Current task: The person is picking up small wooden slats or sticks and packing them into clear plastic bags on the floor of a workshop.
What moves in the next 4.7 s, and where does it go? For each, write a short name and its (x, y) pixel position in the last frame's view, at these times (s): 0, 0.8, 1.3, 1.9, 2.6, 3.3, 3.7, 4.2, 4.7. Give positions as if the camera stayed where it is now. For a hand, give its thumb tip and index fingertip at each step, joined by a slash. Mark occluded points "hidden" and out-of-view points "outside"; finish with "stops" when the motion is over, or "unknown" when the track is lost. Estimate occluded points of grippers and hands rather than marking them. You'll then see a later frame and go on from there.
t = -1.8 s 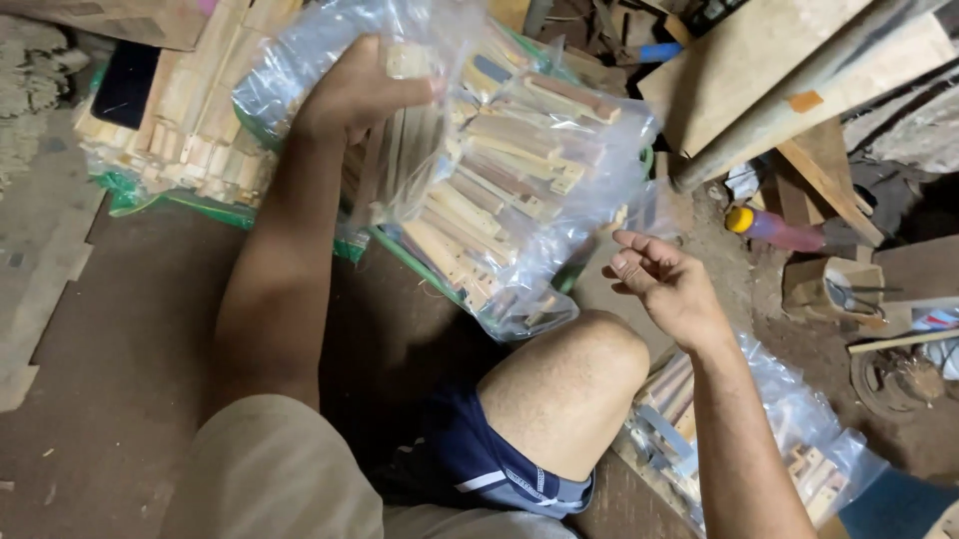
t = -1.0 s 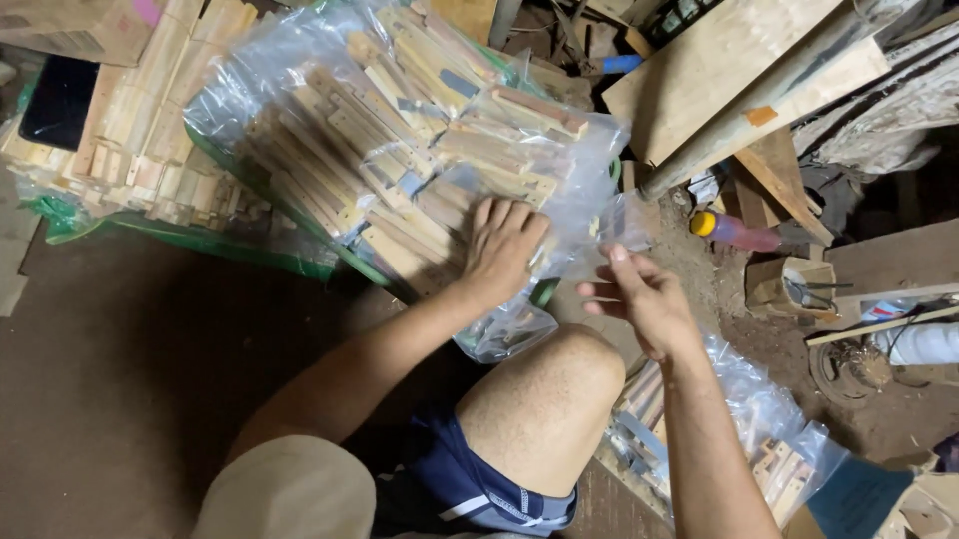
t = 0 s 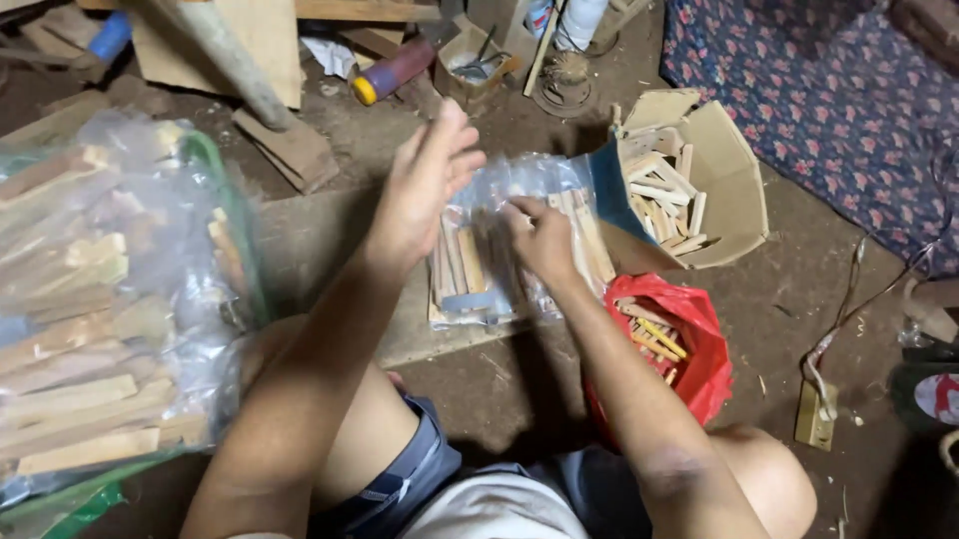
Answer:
clear plastic bag of slats with yellow and blue pieces: (532, 262) (566, 229) (571, 260) (582, 269) (577, 272) (578, 261) (582, 264) (567, 260) (565, 265)
left hand: (446, 110)/(466, 118) (557, 138)/(531, 177) (582, 205)/(583, 211) (593, 227)/(598, 229) (612, 274)/(564, 239) (565, 271)/(562, 256) (562, 272)/(561, 263) (547, 283)/(548, 267) (589, 268)/(584, 237)
right hand: (508, 208)/(507, 201) (602, 238)/(602, 242) (609, 249)/(603, 260) (597, 245)/(621, 234) (623, 227)/(622, 237) (639, 240)/(634, 250) (624, 251)/(637, 210) (595, 252)/(603, 258) (595, 253)/(598, 253)

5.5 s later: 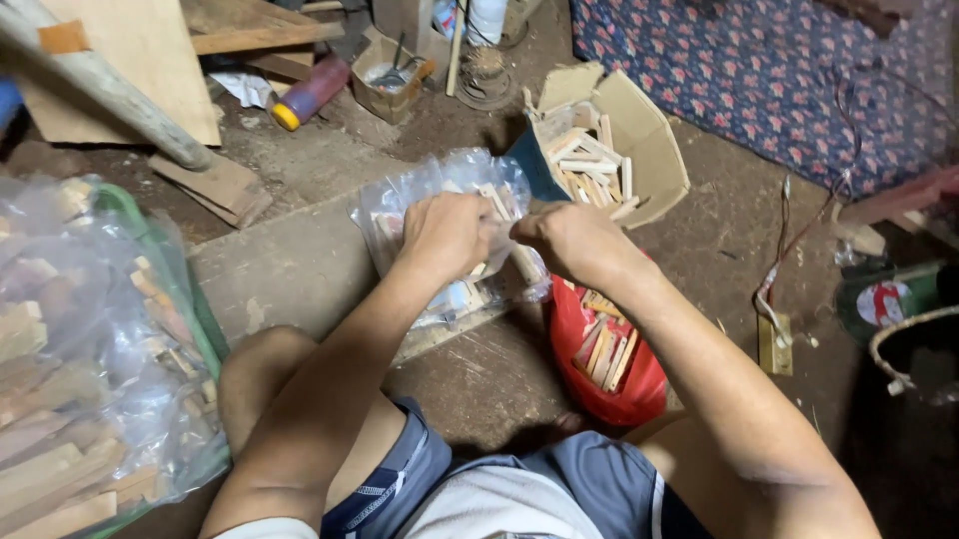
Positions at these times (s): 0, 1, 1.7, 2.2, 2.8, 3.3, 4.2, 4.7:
clear plastic bag of slats with yellow and blue pieces: (494, 247) (508, 243) (509, 240) (510, 239) (516, 229) (503, 233) (508, 223) (499, 201)
yellow wooden slat: (622, 306) (622, 306) (622, 306) (622, 306) (633, 266) (646, 218) hidden hidden
left hand: (487, 232)/(484, 229) (519, 219)/(518, 212) (531, 204)/(527, 208) (532, 203)/(533, 207) (526, 202)/(528, 201) (531, 194)/(524, 208) (503, 198)/(502, 204) (486, 181)/(490, 186)
right hand: (530, 246)/(515, 242) (587, 292)/(588, 287) (562, 243)/(566, 224) (596, 224)/(593, 217) (593, 311)/(600, 289) (682, 213)/(681, 201) (540, 203)/(543, 189) (605, 155)/(607, 164)

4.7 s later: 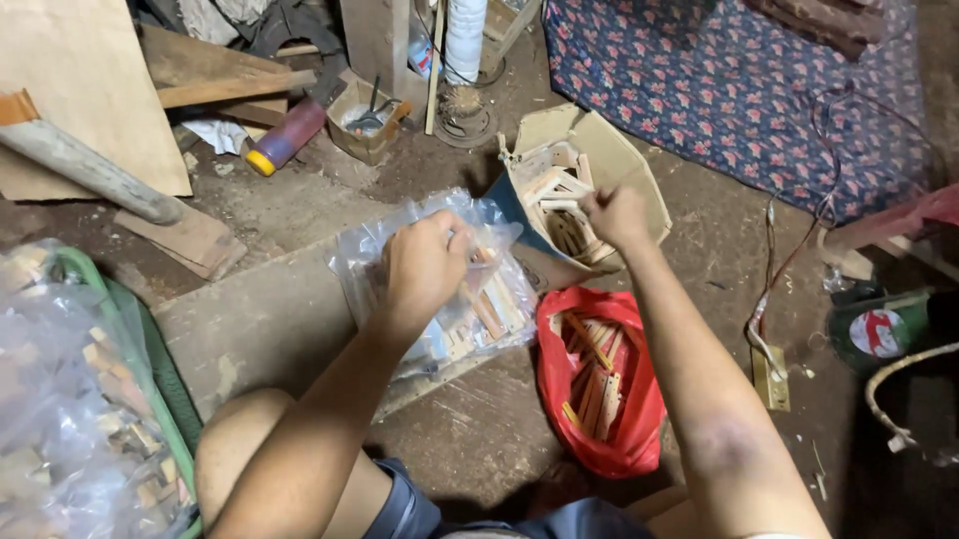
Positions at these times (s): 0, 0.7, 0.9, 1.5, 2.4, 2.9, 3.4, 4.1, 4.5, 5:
clear plastic bag of slats with yellow and blue pieces: (479, 258) (471, 245) (479, 252) (476, 252) (476, 247) (465, 265) (454, 263) (379, 204) (350, 206) (327, 228)
pale wooden stick: hidden hidden hidden hidden (614, 194) (502, 253) hidden hidden hidden hidden
left hand: (465, 238)/(470, 242) (467, 217)/(470, 216) (469, 214)/(467, 226) (469, 221)/(469, 221) (466, 221)/(467, 219) (459, 224)/(461, 223) (454, 219)/(457, 220) (412, 274)/(421, 251) (392, 260)/(359, 216) (381, 265)/(337, 207)
right hand: (589, 196)/(591, 204) (597, 179)/(601, 189) (577, 202)/(578, 195) (607, 167)/(607, 158) (611, 207)/(617, 204) (518, 254)/(518, 242) (497, 225)/(510, 187) (412, 274)/(424, 242) (371, 277)/(387, 245) (344, 353)/(358, 313)

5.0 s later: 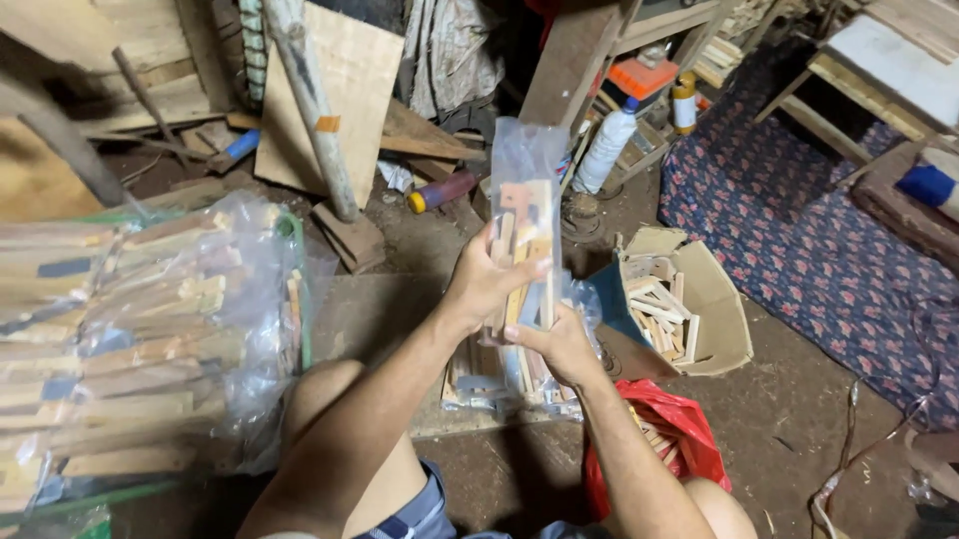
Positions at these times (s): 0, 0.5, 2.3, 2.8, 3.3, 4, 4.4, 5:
clear plastic bag of slats with yellow and blue pieces: (523, 240) (525, 292) hidden (37, 238) (160, 250) (182, 240) stops
left hand: (550, 274)/(528, 231) (548, 257)/(544, 241) unknown
right hand: (489, 332)/(503, 311) (483, 350)/(488, 319) (380, 253)/(384, 263) (357, 273)/(354, 271) (407, 270)/(403, 271) (459, 266)/(462, 257) (543, 309)/(547, 312) (509, 371)/(511, 373)

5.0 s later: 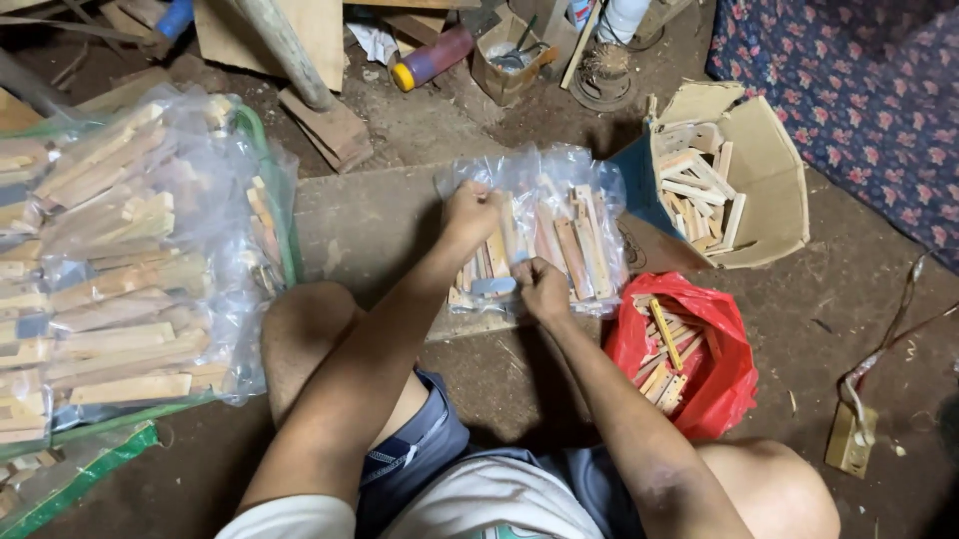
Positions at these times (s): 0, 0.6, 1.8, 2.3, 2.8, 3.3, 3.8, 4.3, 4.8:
clear plastic bag of slats with blue piece: (491, 247) (491, 221) (541, 219) (549, 222) (547, 241) (559, 237) (575, 236) (580, 218) (579, 219)
yellow wooden slat with holes: (665, 332) (665, 332) (665, 332) (665, 332) (665, 332) (665, 332) (665, 332) (665, 332) (653, 303)
left hand: (502, 190)/(488, 189) (497, 164)/(488, 179) (550, 199)/(533, 207) (552, 212)/(547, 214) (550, 211)/(550, 201) (551, 207)/(553, 204) (563, 214)/(561, 212) (577, 195)/(575, 196) (572, 201)/(575, 195)
right hand: (513, 272)/(515, 274) (510, 285)/(510, 286) (591, 190)/(588, 158) (578, 196)/(593, 160) (557, 233)/(596, 206) (571, 215)/(591, 218) (594, 227)/(609, 221) (673, 222)/(684, 250) (641, 314)/(652, 309)

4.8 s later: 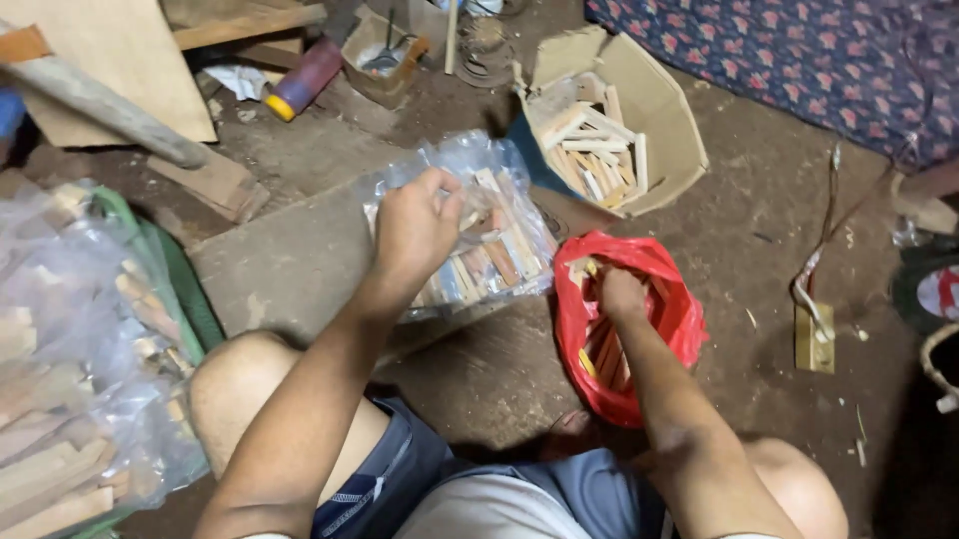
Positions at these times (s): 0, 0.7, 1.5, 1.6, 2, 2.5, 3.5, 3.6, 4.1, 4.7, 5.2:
clear plastic bag of slats with blue piece: (468, 217) (467, 213) (467, 220) (472, 220) (470, 216) (459, 213) (476, 196) (486, 186) (484, 166) (476, 174) (473, 179)
yellow wooden slat with holes: (595, 269) (479, 208) hidden hidden hidden hidden hidden hidden hidden hidden hidden
left hand: (456, 201)/(458, 195) (457, 193)/(457, 195) (460, 195)/(458, 194) (457, 196)/(456, 194) (453, 197)/(455, 196) (443, 196)/(442, 203) (456, 173)/(458, 177) (463, 153)/(466, 154) (465, 146)/(469, 145) (452, 148)/(452, 158) (454, 154)/(455, 152)
right hand: (589, 282)/(599, 275) (487, 215)/(490, 193) (602, 307)/(615, 306) (595, 310)/(608, 317) (596, 305)/(604, 315) (668, 216)/(671, 218) (529, 158)/(525, 140) (589, 108)/(592, 90) (610, 164)/(611, 156) (519, 136)/(524, 120) (623, 76)/(626, 81)

